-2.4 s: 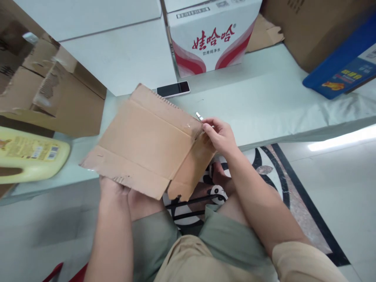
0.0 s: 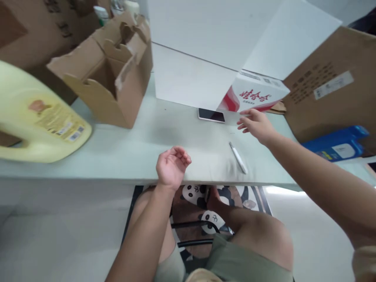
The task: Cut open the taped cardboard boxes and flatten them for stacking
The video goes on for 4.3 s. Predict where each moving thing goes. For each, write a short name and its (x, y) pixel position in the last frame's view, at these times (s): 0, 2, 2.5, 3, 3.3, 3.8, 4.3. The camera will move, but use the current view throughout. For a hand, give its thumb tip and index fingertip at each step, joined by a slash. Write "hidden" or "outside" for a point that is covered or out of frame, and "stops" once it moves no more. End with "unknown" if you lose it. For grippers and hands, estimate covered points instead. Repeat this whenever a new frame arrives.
brown cardboard box with torn flaps: (106, 85) (220, 160) (222, 163) (220, 162) (216, 162) (215, 162) (196, 125)
left hand: (170, 149)/(181, 153) (205, 139)/(199, 133) (209, 137)/(202, 136) (207, 136)/(202, 134) (207, 138)/(200, 132) (205, 139)/(211, 136) (175, 130)/(177, 126)
right hand: (238, 120)/(238, 116) (257, 158)/(251, 154) (256, 162)/(250, 158) (272, 175)/(250, 159) (254, 169)/(249, 161) (250, 171)/(252, 159) (239, 166)/(228, 154)

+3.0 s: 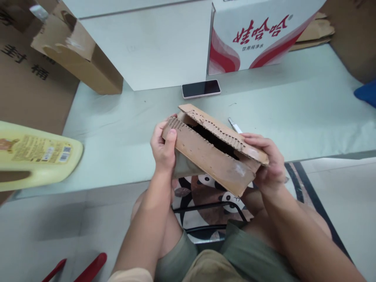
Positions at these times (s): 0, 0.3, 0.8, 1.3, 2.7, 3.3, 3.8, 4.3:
brown cardboard box with torn flaps: (214, 149) (211, 149) (209, 149) (180, 109) (187, 136) (192, 137) (195, 137) (196, 136)
white utility knife: (236, 127) (236, 127) (236, 127) (236, 127) (236, 127) (242, 137) (284, 151) (285, 205)
left hand: (172, 128)/(174, 124) (174, 129)/(173, 122) (175, 131)/(185, 123) (140, 128)/(144, 122) (176, 137)/(176, 121) unknown
right hand: (275, 169)/(245, 144) (248, 159)/(243, 147) (243, 164)/(247, 143) (229, 156)/(219, 139) (212, 179)/(204, 161) (242, 148)/(242, 136) (269, 159)/(267, 144) (251, 194)/(245, 195)

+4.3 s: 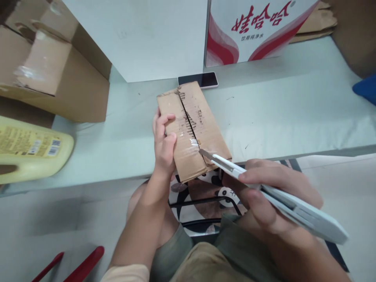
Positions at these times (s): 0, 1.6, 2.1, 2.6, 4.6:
brown cardboard box with torn flaps: (193, 132) (194, 132) (192, 132) (193, 132) (201, 115)
white utility knife: (276, 197) hidden (251, 188) hidden hidden
left hand: (174, 134)/(174, 119) (174, 133)/(174, 119) (173, 133)/(174, 120) (174, 133)/(173, 119) (139, 125)/(166, 124)

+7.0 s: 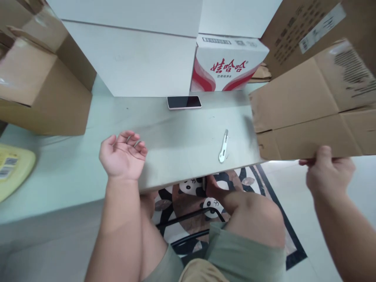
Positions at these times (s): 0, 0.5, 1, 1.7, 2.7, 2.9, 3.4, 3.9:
brown cardboard box with torn flaps: (317, 106) (282, 88) (263, 78) stops
brown cardboard box with clear tape: (42, 90) (42, 90) (42, 90) (42, 90) (171, 161) (169, 154) (173, 160) (171, 162)
left hand: (114, 133)/(127, 135) (118, 125)/(132, 132) (112, 130)/(125, 137) (83, 148)/(74, 149) (17, 142)/(79, 137) (69, 136)/(98, 135) (138, 128)/(136, 121) (157, 145)/(152, 135)

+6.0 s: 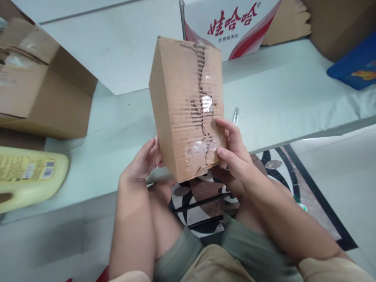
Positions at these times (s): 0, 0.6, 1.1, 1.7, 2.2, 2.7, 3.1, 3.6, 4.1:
brown cardboard box with clear tape: (188, 108) (189, 107) (174, 135) (173, 135) (177, 130) stops
white utility knife: (236, 118) (236, 118) (236, 118) (233, 127) (223, 129) (214, 155) (222, 162) hidden hidden
left hand: (156, 137)/(173, 142) (160, 133)/(168, 130) (148, 140)/(151, 122) (155, 142)/(160, 135) (163, 137)/(165, 130) (161, 137)/(167, 129) (163, 142)/(168, 129) (162, 142)/(169, 129) (160, 140)/(165, 129)
right hand: (216, 149)/(211, 121) (217, 142)/(214, 113) (199, 164)/(188, 142) (220, 135)/(223, 126) (223, 135)/(223, 131) (227, 174)/(223, 170) (219, 167)/(220, 161) unknown

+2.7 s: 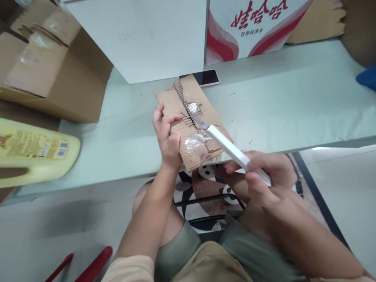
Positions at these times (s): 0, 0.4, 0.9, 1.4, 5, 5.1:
brown cardboard box with clear tape: (193, 123) (194, 122) (193, 121) (192, 121) (184, 109) (182, 116)
white utility knife: (234, 151) (239, 159) hidden hidden hidden hidden
left hand: (176, 128)/(181, 121) (177, 133)/(182, 121) (177, 133)/(182, 121) (174, 131)/(179, 121) (114, 116)/(133, 103) (113, 118)/(131, 102)
right hand: (244, 172)/(242, 167) (234, 165)/(235, 159) unknown

